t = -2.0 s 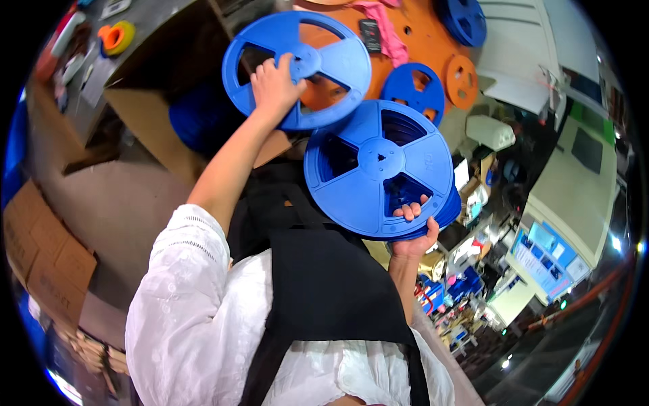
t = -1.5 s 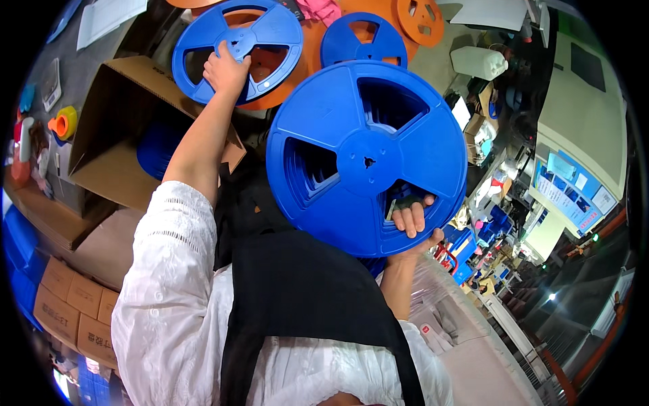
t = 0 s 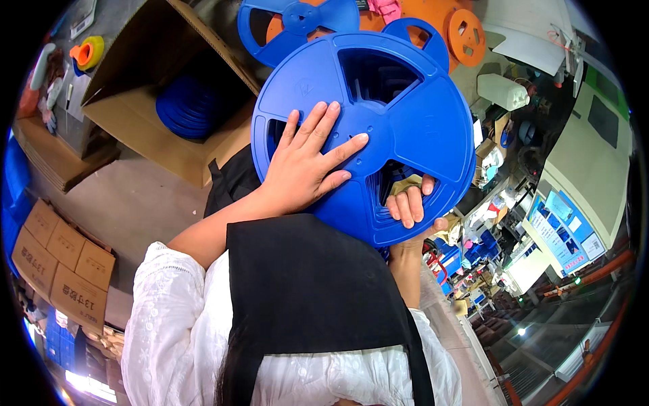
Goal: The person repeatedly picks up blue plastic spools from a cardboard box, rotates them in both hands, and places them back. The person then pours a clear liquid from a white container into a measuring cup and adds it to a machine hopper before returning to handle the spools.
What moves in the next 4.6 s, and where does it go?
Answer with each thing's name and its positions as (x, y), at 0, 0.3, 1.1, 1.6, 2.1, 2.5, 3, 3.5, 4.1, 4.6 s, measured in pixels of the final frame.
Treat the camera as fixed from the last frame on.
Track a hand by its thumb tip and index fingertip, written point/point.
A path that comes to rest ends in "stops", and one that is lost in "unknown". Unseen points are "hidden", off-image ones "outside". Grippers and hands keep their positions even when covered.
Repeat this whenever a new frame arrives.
stack of blue plastic spools: (363, 140) (360, 137) (365, 111) (361, 109) (365, 124) (361, 125) (355, 126) (350, 115) (381, 107) (344, 112)
blue plastic spool: (359, 139) (355, 136) (349, 102) (247, 58) (211, 82) (205, 91) (182, 109) (201, 93) (228, 87) (164, 109)
blue plastic spool: hidden hidden hidden (340, 105) (356, 111) (352, 114) (348, 116) (317, 107) (336, 91) (323, 107)
left hand: (349, 173)/(362, 140) (333, 168)/(346, 140) (323, 127)/(312, 89) (256, 93)/(272, 61) (190, 111)/(236, 85) (188, 115)/(226, 94) (182, 124)/(200, 99) (193, 113)/(232, 84) (212, 120)/(263, 79) (162, 132)/(191, 102)
right hand: (442, 223)/(429, 188) (443, 219)/(429, 184) (438, 168)/(421, 132) (407, 173)/(392, 140) (428, 170)/(413, 148) (425, 171)/(411, 149) (424, 167)/(410, 146) (354, 164)/(366, 131) (350, 156)/(359, 128) (371, 161)/(373, 133)

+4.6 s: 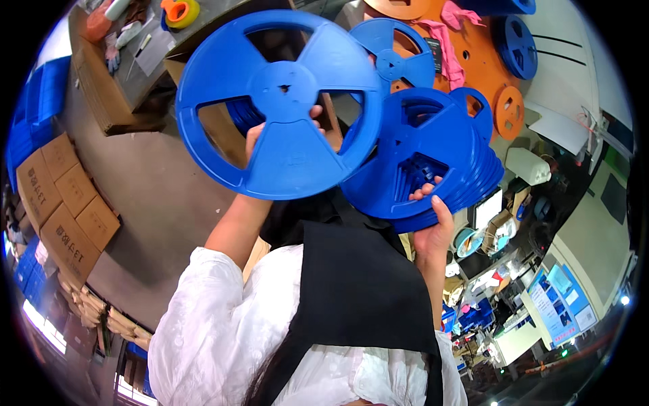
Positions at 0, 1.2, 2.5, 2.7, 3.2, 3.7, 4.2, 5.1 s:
stack of blue plastic spools: (421, 155) (434, 175) (425, 177) (425, 178) (425, 176) (431, 175) (428, 178) (441, 189)
blue plastic spool: (406, 147) (434, 176) (419, 177) (419, 177) (418, 175) (433, 169) (428, 169) (382, 104)
left hand: (272, 115)/(308, 101) (298, 109)/(303, 101) (386, 195)/(409, 180) (390, 192)/(410, 175) (383, 208)/(407, 204) (344, 212)/(373, 186) (341, 194)/(363, 189) (304, 160)/(314, 147)
right hand: (435, 199)/(437, 178) (496, 257)/(488, 231) (482, 263)/(475, 234) (481, 264)/(473, 234) (481, 262)/(473, 232) (488, 246)/(482, 223) (491, 236)/(481, 209) (479, 226)/(470, 210)

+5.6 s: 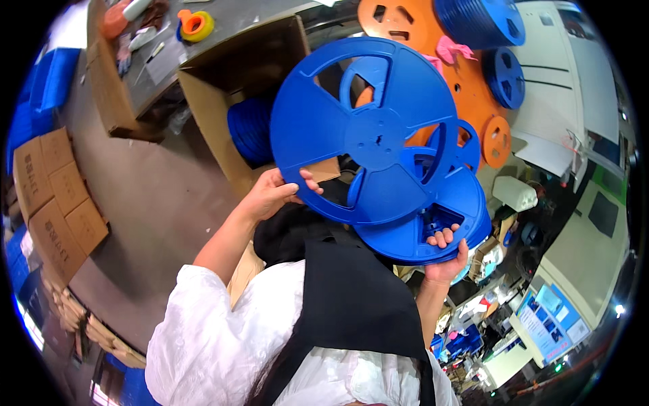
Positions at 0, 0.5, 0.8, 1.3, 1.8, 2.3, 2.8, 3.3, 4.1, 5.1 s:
stack of blue plastic spools: (431, 208) (416, 199) (417, 199) (418, 197) (416, 198) (415, 196) (414, 196) (418, 187) (421, 175) (422, 191)
blue plastic spool: (371, 136) (311, 120) (249, 122) (303, 126) (301, 128) (300, 133) (288, 125) hidden hidden hidden
blue plastic spool: (426, 201) (413, 190) (414, 191) (413, 188) (413, 190) (413, 189) (411, 188) (416, 181) (415, 174) (342, 130)
left hand: (298, 185)/(307, 174) (264, 174)/(270, 160) (250, 162)/(249, 151) (326, 205)/(325, 186) (330, 205)/(330, 190) (332, 206)/(329, 188) (300, 163)/(297, 151) (310, 155)/(294, 135) (360, 160)/(367, 140) (322, 138)/(360, 143)
right hand: (464, 240)/(456, 224) (465, 234)/(457, 220) (464, 234)/(455, 220) (464, 235)/(456, 220) (462, 234)/(456, 220) (463, 232)/(456, 218) (462, 231)/(455, 216) (469, 245)/(462, 227) (468, 242)/(459, 226) (448, 220)/(439, 208)

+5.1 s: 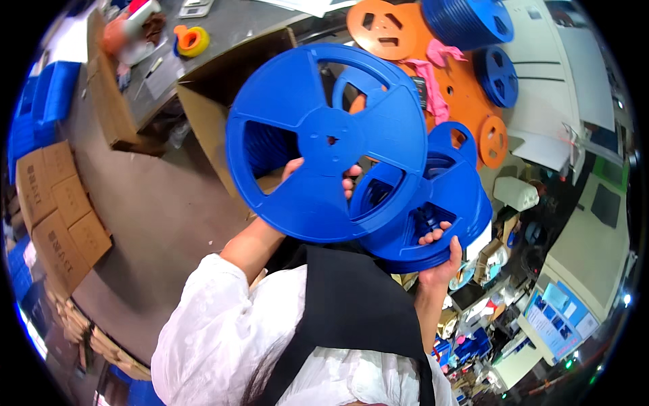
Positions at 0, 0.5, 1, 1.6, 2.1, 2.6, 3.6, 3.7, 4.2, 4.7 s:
stack of blue plastic spools: (426, 206) (418, 206) (414, 201) (427, 205) (431, 202) (430, 191) (413, 184) (422, 188) (422, 202) (421, 207)
blue plastic spool: (330, 141) (322, 137) (258, 152) hidden hidden hidden hidden hidden hidden hidden
blue plastic spool: (421, 198) (411, 194) (407, 190) (426, 200) (432, 204) (427, 187) (398, 172) (387, 157) (336, 124) (332, 129)
blue plastic spool: hidden hidden hidden hidden hidden hidden hidden (416, 181) (415, 192) (414, 196)
left hand: (305, 152)/(352, 155) (307, 140)/(350, 148) (260, 157)/(282, 153) (278, 150)/(275, 149) (304, 146)/(298, 131) (351, 176)/(353, 152) (395, 188)/(389, 159) (377, 174)/(377, 147) (311, 137)/(350, 138) (310, 143)/(344, 145)
right hand: (457, 237)/(446, 223) (456, 235)/(447, 220) (451, 236)/(444, 223) (478, 266)/(466, 254) (490, 278)/(476, 268) (490, 262)/(473, 248) (446, 210)/(430, 194) (443, 217)/(434, 200) (455, 224)/(447, 215) (452, 230)/(444, 220)

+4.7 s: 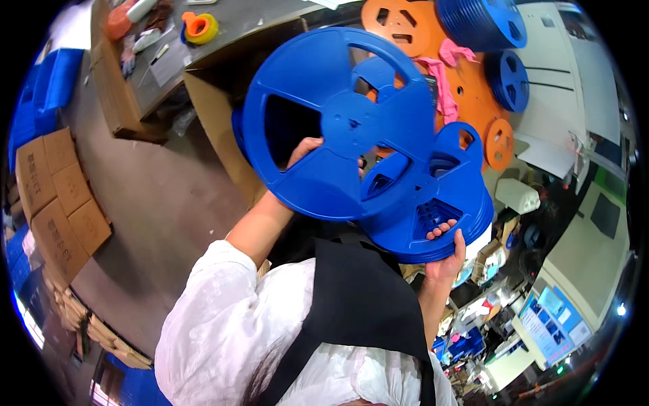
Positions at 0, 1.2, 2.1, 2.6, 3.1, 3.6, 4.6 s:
stack of blue plastic spools: (430, 206) (400, 224) (406, 211) (419, 218) (418, 239) (415, 241) (414, 227)
blue plastic spool: hidden (294, 127) (273, 120) (327, 91) (374, 100) (388, 107) (299, 115)
blue plastic spool: (347, 124) (402, 82) stops
blue plastic spool: (424, 195) (399, 218) (406, 203) (420, 211) (422, 233) (419, 236) (418, 222)
left hand: (325, 138)/(359, 141) (308, 134)/(295, 126) (234, 175)/(233, 161) (264, 145)/(266, 126) (308, 131)/(313, 115) (317, 136)/(324, 120) (350, 177)/(346, 157)
right hand: (459, 231)/(452, 221) (437, 255)/(431, 249) (446, 237)/(441, 230) (452, 252)/(449, 244) (446, 276)/(443, 268) (443, 279)/(440, 271) (446, 262)/(443, 255)

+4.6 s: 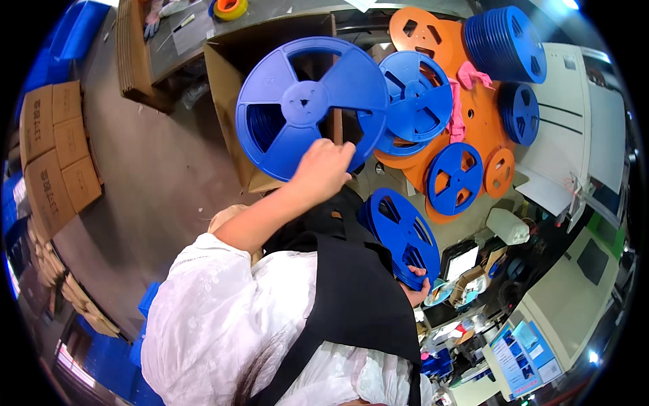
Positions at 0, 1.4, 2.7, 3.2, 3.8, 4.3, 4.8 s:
stack of blue plastic spools: (403, 238) (403, 235) (444, 191) (437, 189) (436, 187) (445, 200) (429, 216)
blue plastic spool: (308, 105) (329, 111) hidden hidden hidden hidden hidden
blue plastic spool: (407, 233) (407, 231) (445, 189) (437, 188) (430, 178) (389, 163) (358, 116)
left hand: (347, 175)/(346, 155) (350, 176)/(352, 172) (320, 127)/(318, 107) (344, 135)/(349, 115) (373, 168)/(364, 128) (365, 179)/(378, 156) (377, 192)/(400, 163)
right hand: (428, 278)/(426, 271) (429, 275)/(427, 266) (492, 275)/(475, 264) (492, 273)/(473, 261) (491, 252)/(470, 235) (483, 241)/(463, 217) (471, 246)/(456, 231)

